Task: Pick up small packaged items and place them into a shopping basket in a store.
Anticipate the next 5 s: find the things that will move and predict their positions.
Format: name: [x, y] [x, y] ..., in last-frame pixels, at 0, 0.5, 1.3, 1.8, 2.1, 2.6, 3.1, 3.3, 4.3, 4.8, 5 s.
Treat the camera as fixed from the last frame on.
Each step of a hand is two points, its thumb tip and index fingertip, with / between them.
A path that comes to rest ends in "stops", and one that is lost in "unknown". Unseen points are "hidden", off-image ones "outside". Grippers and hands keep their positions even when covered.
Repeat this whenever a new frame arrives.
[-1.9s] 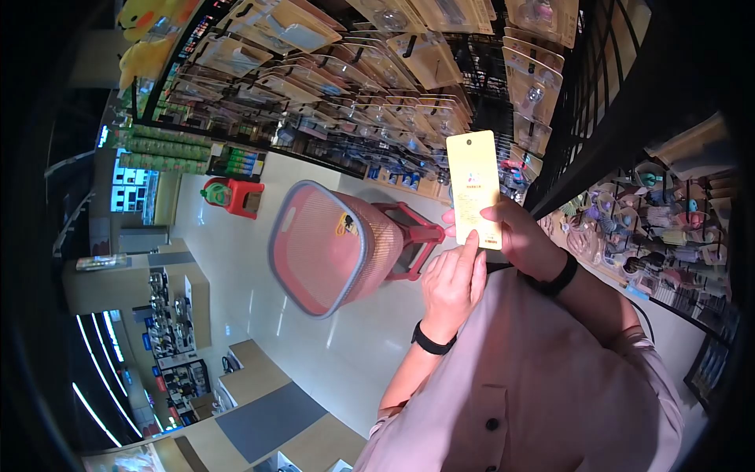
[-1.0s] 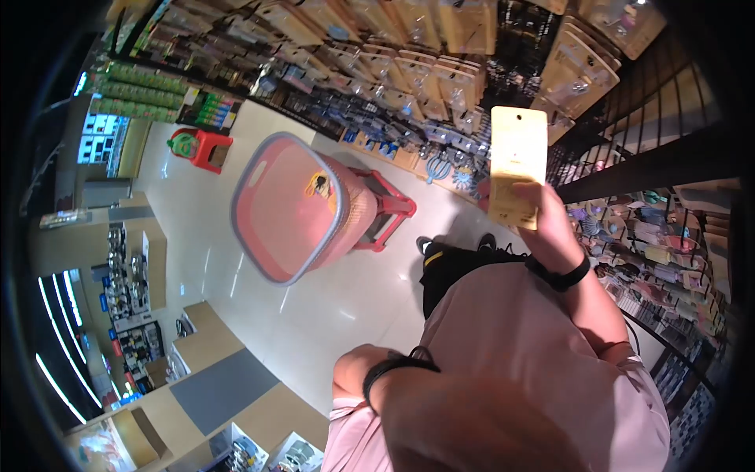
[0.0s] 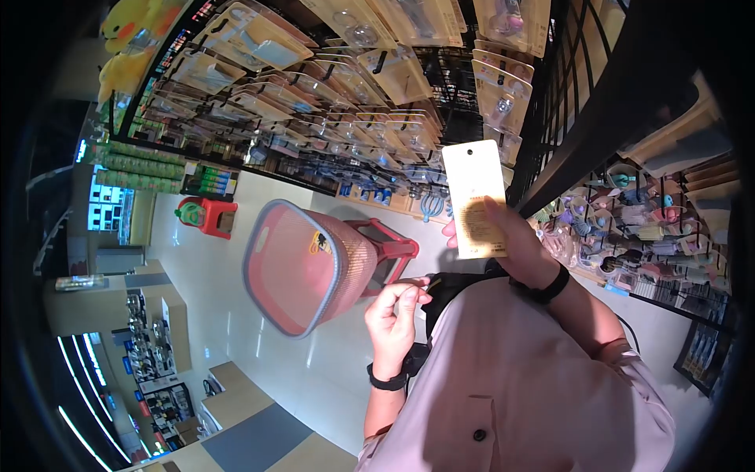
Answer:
yellow nail clipper pack: [475, 198] [432, 224] [436, 224] [432, 231] [428, 232] [424, 234] [428, 194] [427, 144] [431, 116] [448, 89] [447, 78]
left hand: [412, 288]/[422, 295] [442, 283]/[442, 262] [454, 277]/[446, 252] [423, 267]/[442, 240] [424, 268]/[440, 240] [422, 271]/[436, 242] [445, 231]/[428, 204] [449, 193]/[418, 168] [455, 155]/[417, 141] [471, 113]/[433, 106] [474, 99]/[434, 86]
right hand: [487, 198]/[456, 210] [439, 223]/[418, 246] [464, 224]/[450, 229] [460, 226]/[444, 218] [454, 229]/[439, 220] [447, 232]/[434, 225] [473, 215]/[459, 210] [476, 221]/[462, 217] [473, 235]/[461, 231] [478, 234]/[467, 233] [484, 234]/[473, 233]

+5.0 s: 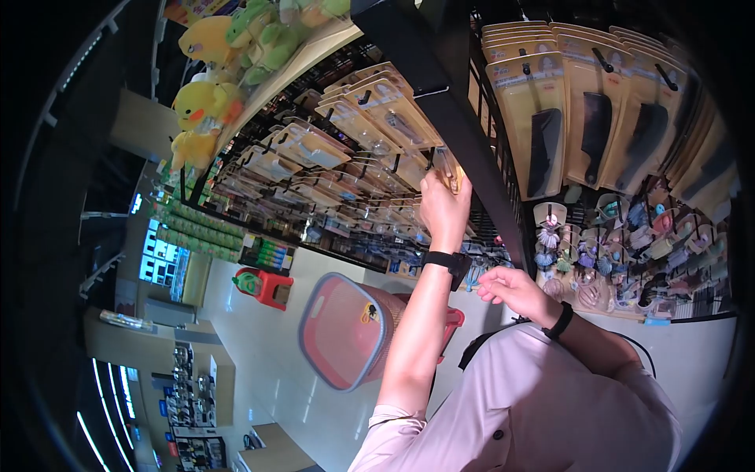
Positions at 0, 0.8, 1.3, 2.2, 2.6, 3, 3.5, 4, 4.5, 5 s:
left hand: [466, 180]/[437, 174] [551, 412]/[581, 349] [546, 421]/[581, 374] [496, 456]/[527, 421] [496, 466]/[526, 432] [439, 443]/[454, 409] [389, 440]/[390, 436] [418, 436]/[422, 436] [422, 441]/[427, 439] [432, 460]/[437, 457]
right hand: [488, 283]/[481, 284] [482, 292]/[477, 295] [487, 296]/[482, 296] [474, 308]/[470, 309] [472, 318]/[469, 320] [444, 348]/[440, 347] [408, 421]/[411, 421] [374, 447]/[380, 441] [377, 439]/[381, 431] [368, 449]/[372, 443]

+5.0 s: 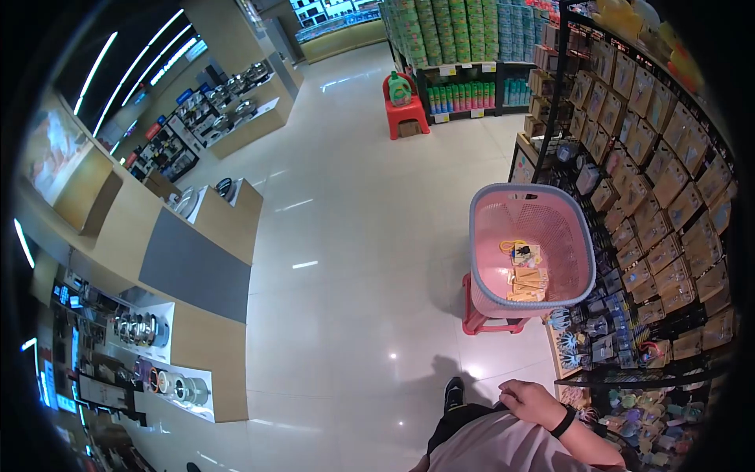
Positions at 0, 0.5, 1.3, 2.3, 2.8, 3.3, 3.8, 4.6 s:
yellow nail clipper pack: hidden hidden hidden [535, 297] [533, 298] [577, 251] [628, 314] [645, 342]
left hand: [437, 427]/[437, 426] [413, 421]/[403, 427] [451, 355]/[448, 358] [528, 305]/[527, 290] [524, 307]/[523, 293] [576, 259]/[576, 264] [617, 306]/[629, 339] [640, 330]/[636, 366]
right hand: [505, 398]/[506, 391] [496, 397]/[496, 387] [567, 358]/[566, 356] [529, 434]/[523, 438] [542, 397]/[537, 400] [576, 381]/[574, 382] [655, 372]/[659, 362] unknown

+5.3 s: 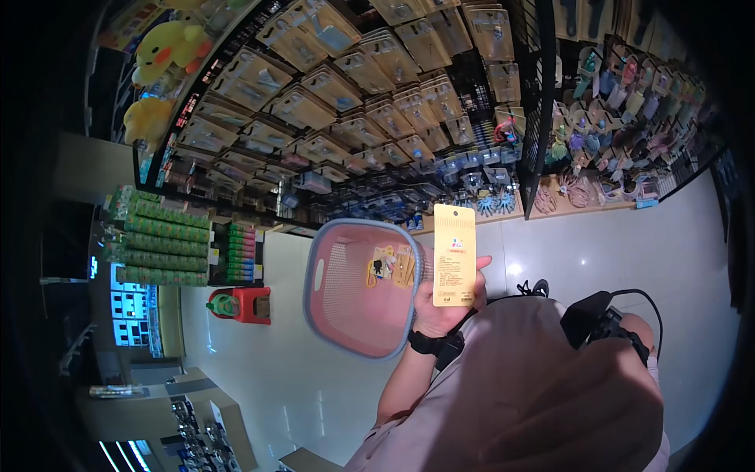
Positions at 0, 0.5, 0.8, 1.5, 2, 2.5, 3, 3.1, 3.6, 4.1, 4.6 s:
yellow nail clipper pack: [454, 255] [475, 243] [523, 223] [535, 189] [473, 93] [464, 50] [464, 59] [465, 61] [487, 65] [492, 80] [495, 82]
left hand: [433, 281]/[481, 253] [471, 268]/[498, 245] [531, 265]/[518, 234] [544, 224]/[527, 204] [483, 121]/[467, 109] [467, 72]/[458, 63] [469, 79]/[463, 74] [470, 82]/[465, 75] [500, 83]/[474, 75] [466, 87]/[508, 80] [470, 90]/[509, 84]
right hand: outside [524, 299]/[521, 287] [547, 259]/[540, 248] [571, 208]/[556, 224] [554, 165]/[547, 173] [533, 145]/[528, 149] [529, 124]/[524, 130] [526, 111]/[520, 117] [529, 103]/[513, 76] [546, 152]/[535, 123] [556, 148]/[547, 138]

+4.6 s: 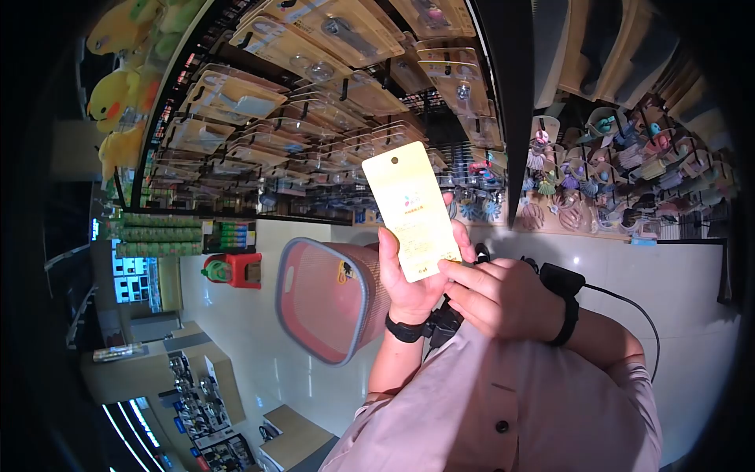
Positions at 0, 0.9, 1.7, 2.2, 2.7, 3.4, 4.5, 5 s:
yellow nail clipper pack: [412, 211] [421, 209] [394, 130] [396, 124] [405, 95] [408, 78] stops
left hand: [371, 228]/[444, 195] [435, 225]/[422, 211] [427, 148]/[387, 143] [422, 136]/[387, 132] [431, 104]/[404, 106] [441, 123]/[403, 114] [410, 281]/[397, 275] [402, 279]/[392, 275]
right hand: [461, 306]/[455, 292] [462, 288]/[459, 273] [459, 289]/[461, 285] [463, 284]/[466, 281] [469, 280]/[470, 278] [480, 272]/[482, 270] unknown

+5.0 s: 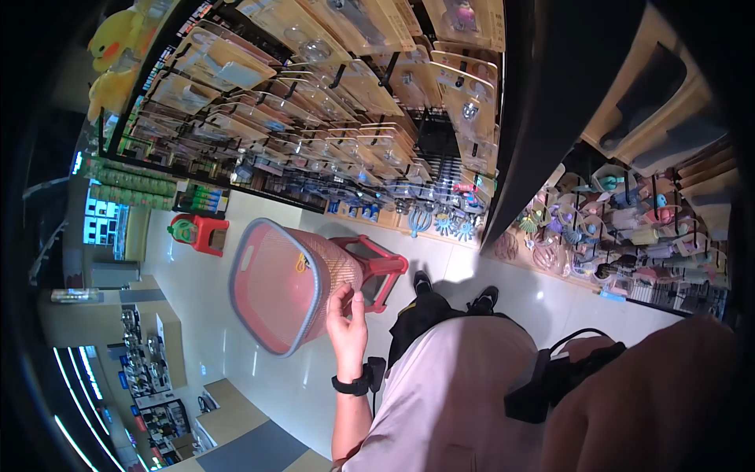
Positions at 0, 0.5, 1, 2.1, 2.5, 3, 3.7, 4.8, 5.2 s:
yellow nail clipper pack: hidden hidden hidden hidden [345, 280] [351, 285] [303, 287] [345, 231] [343, 227]
yellow pack with pink nail clipper: hidden hidden hidden hidden hidden [352, 286] [304, 289] [373, 233] [391, 225]
left hand: [355, 291]/[347, 284] [285, 260]/[283, 256] [315, 275]/[310, 272] [348, 292]/[336, 287] [347, 291]/[338, 285] [353, 292]/[349, 285] [301, 295]/[307, 287] [355, 261]/[351, 218] [354, 248]/[345, 221]

